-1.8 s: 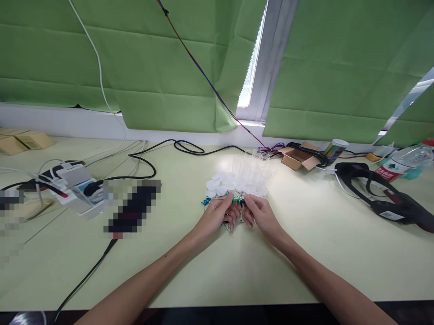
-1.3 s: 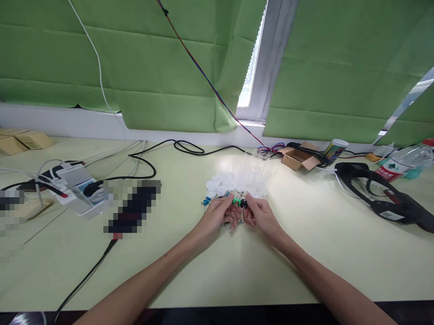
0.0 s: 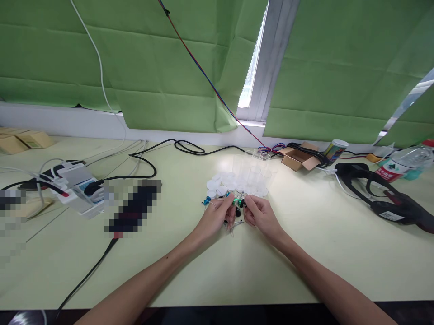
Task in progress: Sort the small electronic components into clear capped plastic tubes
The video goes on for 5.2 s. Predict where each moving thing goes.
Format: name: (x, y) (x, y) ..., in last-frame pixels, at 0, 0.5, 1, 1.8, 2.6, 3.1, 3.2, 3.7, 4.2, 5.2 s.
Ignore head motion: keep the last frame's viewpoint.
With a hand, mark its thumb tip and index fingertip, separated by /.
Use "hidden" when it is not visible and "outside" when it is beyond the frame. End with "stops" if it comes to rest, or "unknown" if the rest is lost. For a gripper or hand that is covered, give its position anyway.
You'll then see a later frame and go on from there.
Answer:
right hand: (245, 195)/(249, 212) (248, 194)/(248, 218) (241, 200)/(240, 204) (242, 199)/(239, 201) (241, 199)/(243, 211) (240, 201)/(240, 202) (241, 201)/(240, 203) (245, 195)/(246, 215) (241, 202)/(241, 202) (241, 200)/(242, 210)

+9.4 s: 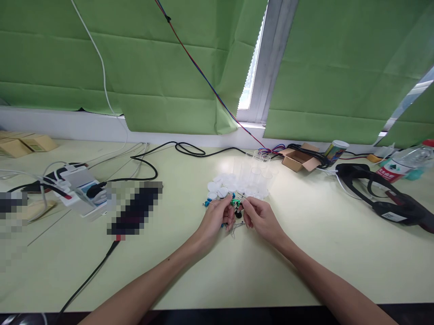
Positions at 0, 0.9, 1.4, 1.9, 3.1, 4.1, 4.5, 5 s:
right hand: (243, 200)/(243, 214) (243, 202)/(244, 215) (240, 206)/(239, 203) (241, 204)/(242, 212) (243, 201)/(244, 216) (243, 201)/(244, 216) (240, 205)/(240, 205) (243, 203)/(244, 216)

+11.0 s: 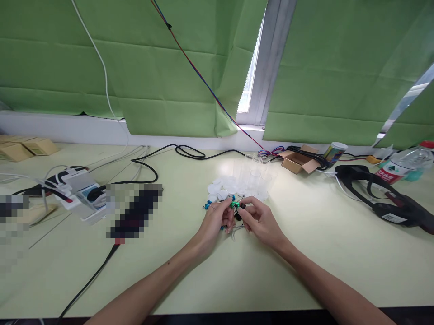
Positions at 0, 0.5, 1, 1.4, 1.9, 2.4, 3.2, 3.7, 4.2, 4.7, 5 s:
right hand: (239, 208)/(239, 209) (242, 205)/(243, 219) (239, 209)/(239, 209) (243, 205)/(245, 221) (240, 207)/(239, 208) (241, 206)/(245, 220) (239, 209)/(240, 215) (241, 206)/(239, 211) (242, 205)/(245, 219) (244, 202)/(245, 221) (239, 208)/(239, 211)

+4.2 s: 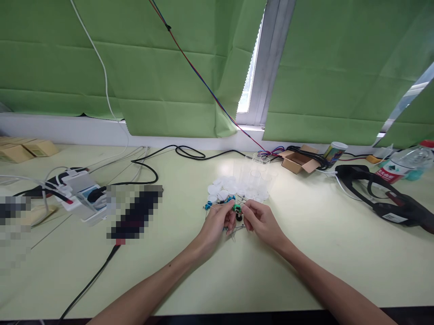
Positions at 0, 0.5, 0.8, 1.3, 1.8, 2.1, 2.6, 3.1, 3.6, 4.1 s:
right hand: (242, 206)/(245, 219) (245, 203)/(246, 221) (239, 209)/(240, 211) (243, 204)/(247, 224) (242, 205)/(244, 219) (239, 211)/(240, 209) (241, 208)/(242, 217) (245, 202)/(248, 227) (240, 208)/(239, 211) (245, 202)/(249, 227)

